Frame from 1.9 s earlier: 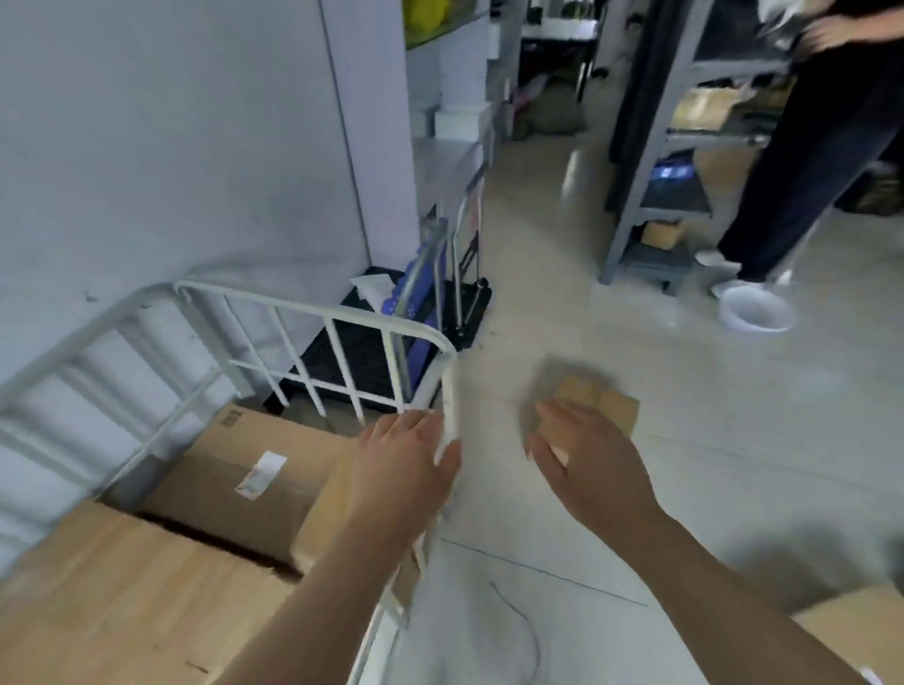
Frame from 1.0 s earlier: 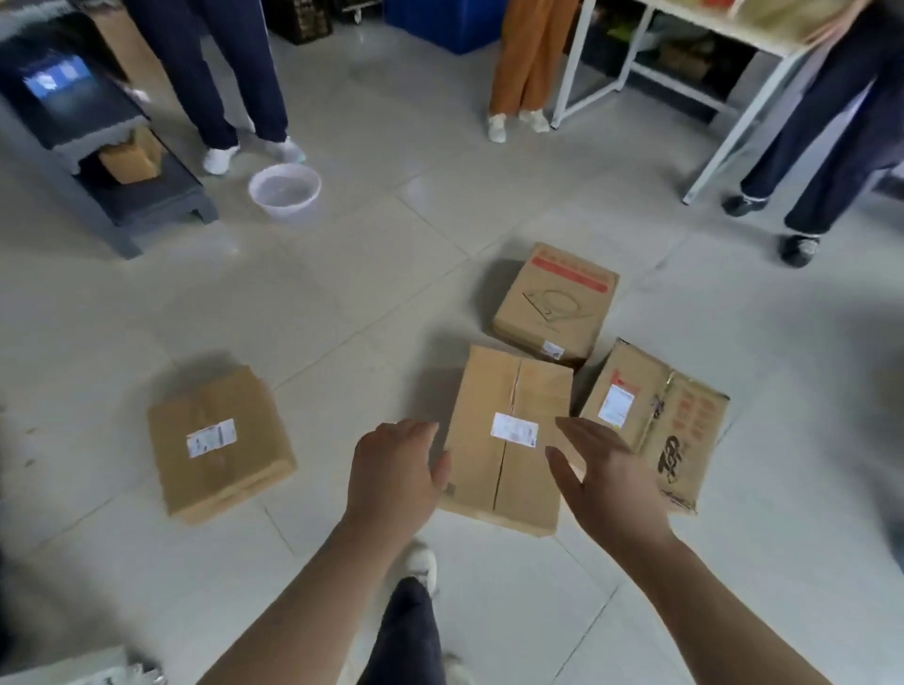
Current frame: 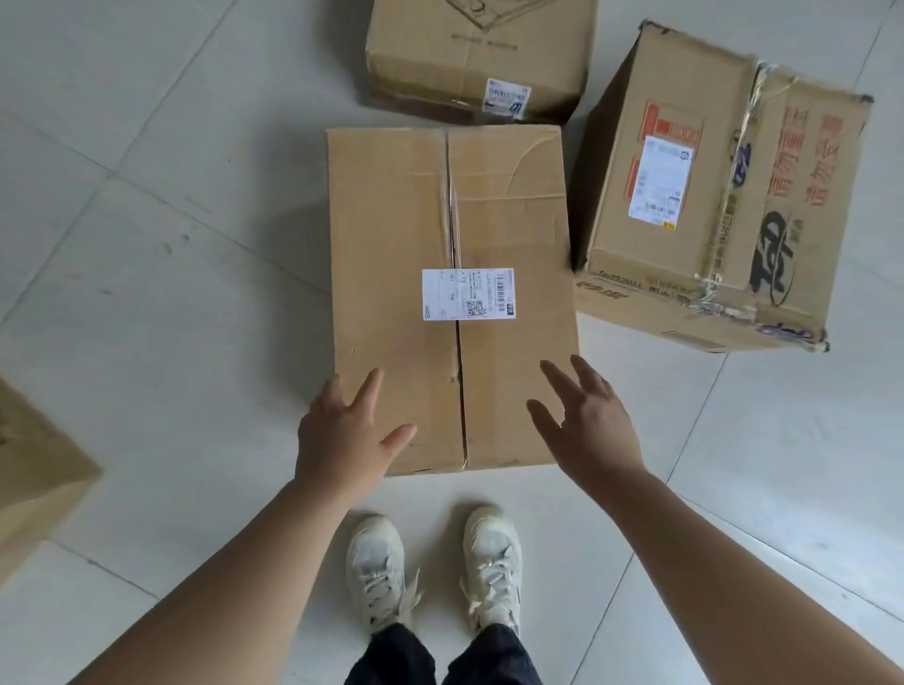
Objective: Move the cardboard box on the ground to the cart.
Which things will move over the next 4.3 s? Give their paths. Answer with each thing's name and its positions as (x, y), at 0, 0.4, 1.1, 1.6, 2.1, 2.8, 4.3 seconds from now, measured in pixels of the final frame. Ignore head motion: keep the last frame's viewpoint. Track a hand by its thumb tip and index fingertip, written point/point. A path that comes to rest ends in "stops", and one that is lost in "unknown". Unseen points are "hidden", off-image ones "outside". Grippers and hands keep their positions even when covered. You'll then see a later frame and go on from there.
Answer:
large plain cardboard box: (455, 297) (453, 299) (418, 307) outside hidden hidden hidden
left hand: (411, 419)/(373, 364) (411, 424)/(369, 361) (337, 370)/(276, 320) unknown
right hand: (532, 401)/(546, 359) (525, 399)/(544, 354) (510, 355)/(544, 312) unknown

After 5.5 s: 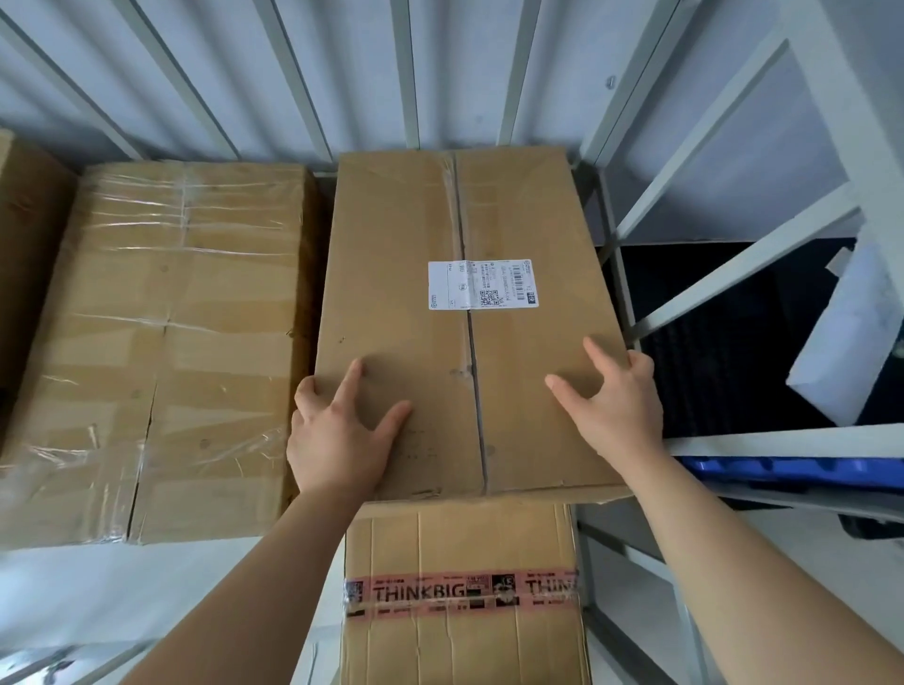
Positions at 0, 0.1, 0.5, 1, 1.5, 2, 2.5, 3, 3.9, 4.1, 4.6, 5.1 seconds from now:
large plain cardboard box: (469, 322) (469, 324) (468, 332) (442, 364) outside outside outside outside hidden hidden hidden hidden
left hand: (405, 399)/(356, 360) (403, 401)/(354, 361) (408, 408)/(340, 358) (388, 448)/(313, 393) (128, 497)/(9, 379) outside outside outside unknown
right hand: (550, 375)/(590, 336) (551, 377)/(589, 337) (553, 379)/(595, 336) (558, 396)/(598, 351) (481, 377)/(563, 280) (106, 387)/(198, 306) (60, 400)/(162, 323) (50, 413)/(132, 337) unknown

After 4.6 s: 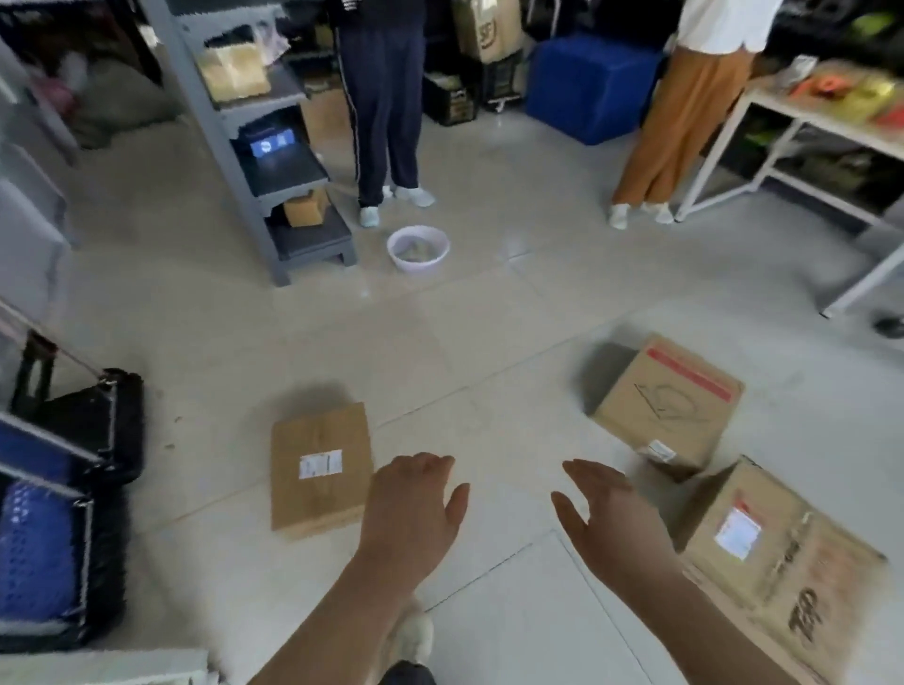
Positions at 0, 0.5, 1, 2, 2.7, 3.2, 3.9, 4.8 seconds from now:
cardboard box with TOP logo: (780, 568) (780, 568) (780, 568) (780, 568) (796, 561) (852, 534) outside outside
left hand: (466, 481)/(452, 466) (686, 445)/(668, 436) (880, 516)/(857, 505) (738, 558)/(734, 525) (753, 565)/(742, 524) (822, 526)/(789, 486) outside/(831, 429) unknown
right hand: (555, 488)/(561, 455) (777, 525)/(792, 517) outside (823, 620)/(844, 618) (832, 626)/(865, 626) outside outside outside

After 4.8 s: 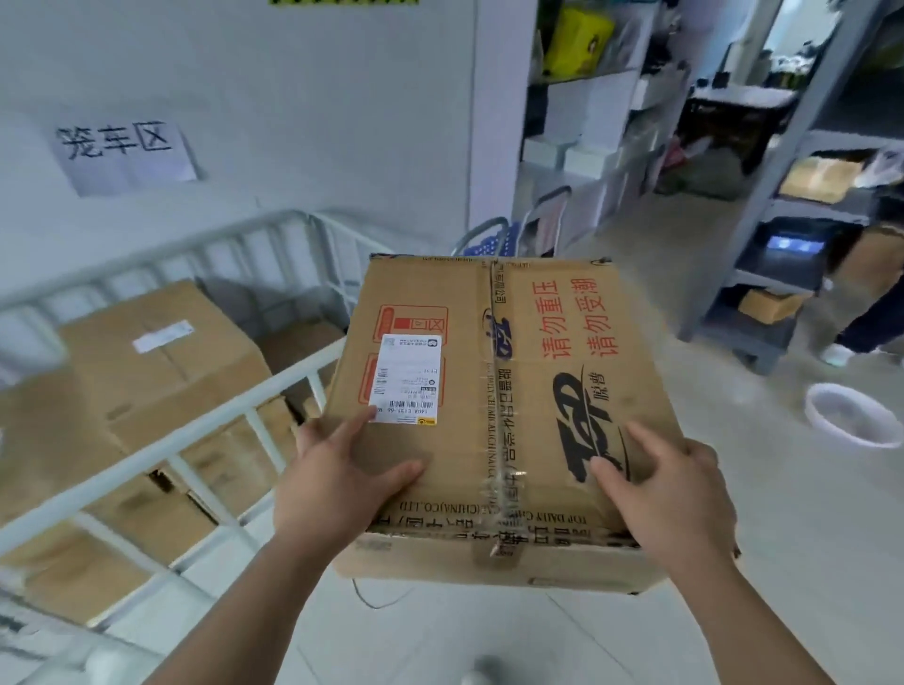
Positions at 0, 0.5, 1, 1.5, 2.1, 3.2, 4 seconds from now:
cardboard box with TOP logo: (501, 410) (275, 356) (39, 388) (34, 379) (187, 302) (315, 296) (318, 346)
left hand: (422, 460)/(371, 401) (205, 413)/(121, 399) outside outside (69, 296)/(24, 291) (265, 261)/(237, 271) (286, 305)/(257, 311)
right hand: (592, 454)/(624, 412) (349, 332)/(361, 294) (103, 345)/(122, 309) (37, 339)/(71, 308) (196, 258)/(218, 238) (325, 229)/(333, 217) (334, 281)/(339, 273)

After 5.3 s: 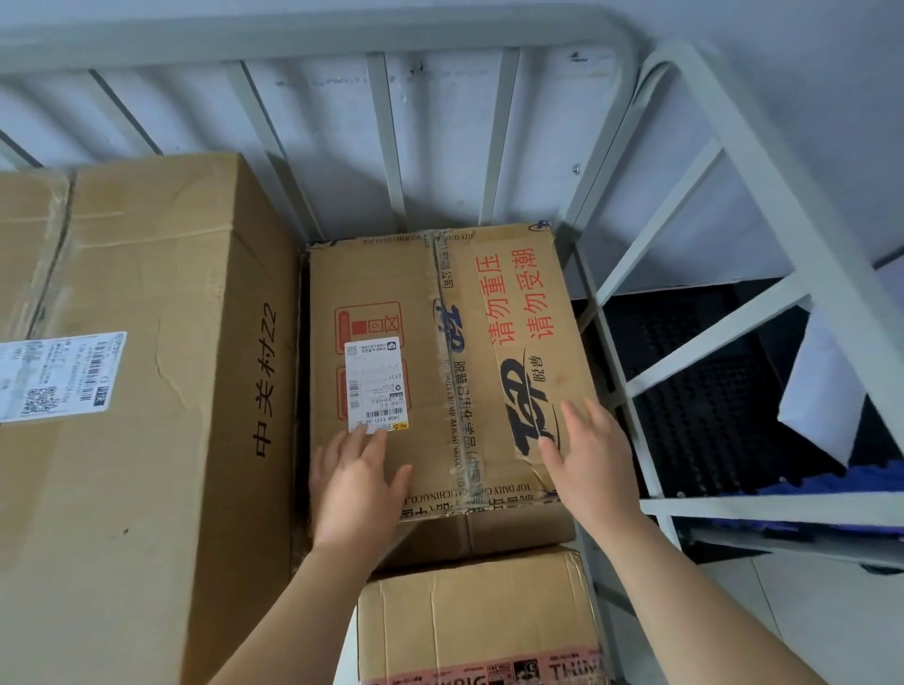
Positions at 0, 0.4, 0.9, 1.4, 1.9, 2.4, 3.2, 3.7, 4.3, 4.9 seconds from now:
cardboard box with TOP logo: (445, 370) (462, 351) stops
left hand: (408, 457)/(379, 419) (413, 525)/(406, 515) unknown
right hand: (541, 432)/(563, 397) (561, 522)/(585, 476) unknown

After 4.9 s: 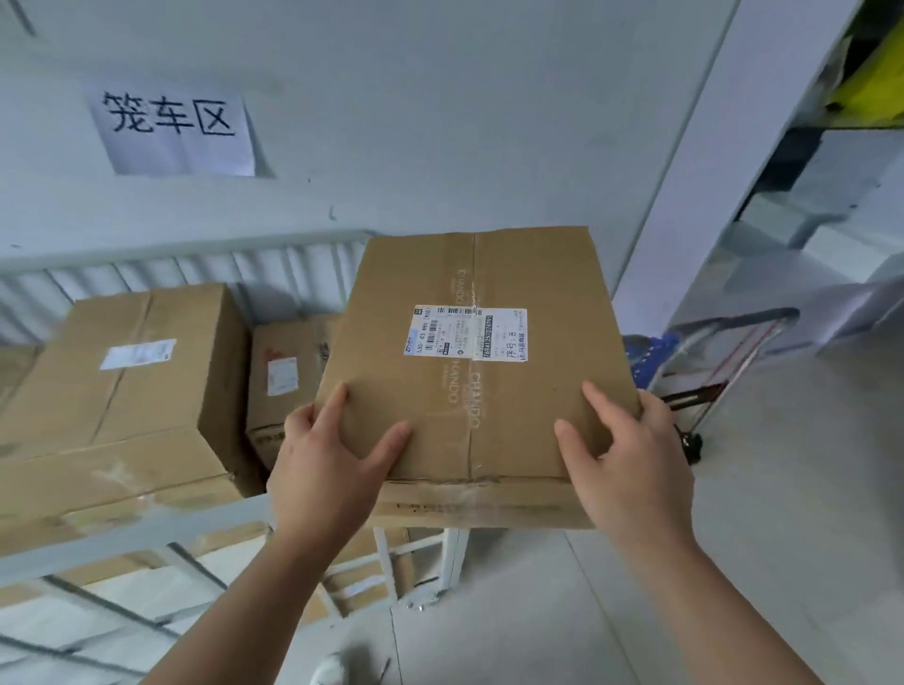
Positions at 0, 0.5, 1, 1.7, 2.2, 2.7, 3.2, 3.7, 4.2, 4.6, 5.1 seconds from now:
small CHANDO cardboard box: (473, 364) (294, 308) (289, 308) (306, 319) (304, 318) (300, 324) (300, 324) (300, 324) hidden hidden hidden
left hand: (405, 423)/(342, 377) (238, 337)/(196, 324) (250, 325)/(217, 323) (283, 350)/(250, 341) (277, 349)/(253, 341) (272, 300)/(266, 300) (277, 308)/(279, 297) (400, 504)/(427, 471) unknown
right hand: (559, 423)/(585, 379) (356, 320)/(378, 298) (336, 313)/(352, 299) (341, 335)/(354, 321) (339, 336)/(352, 322) (322, 294)/(331, 280) (338, 300)/(354, 291) (474, 585)/(535, 548) unknown

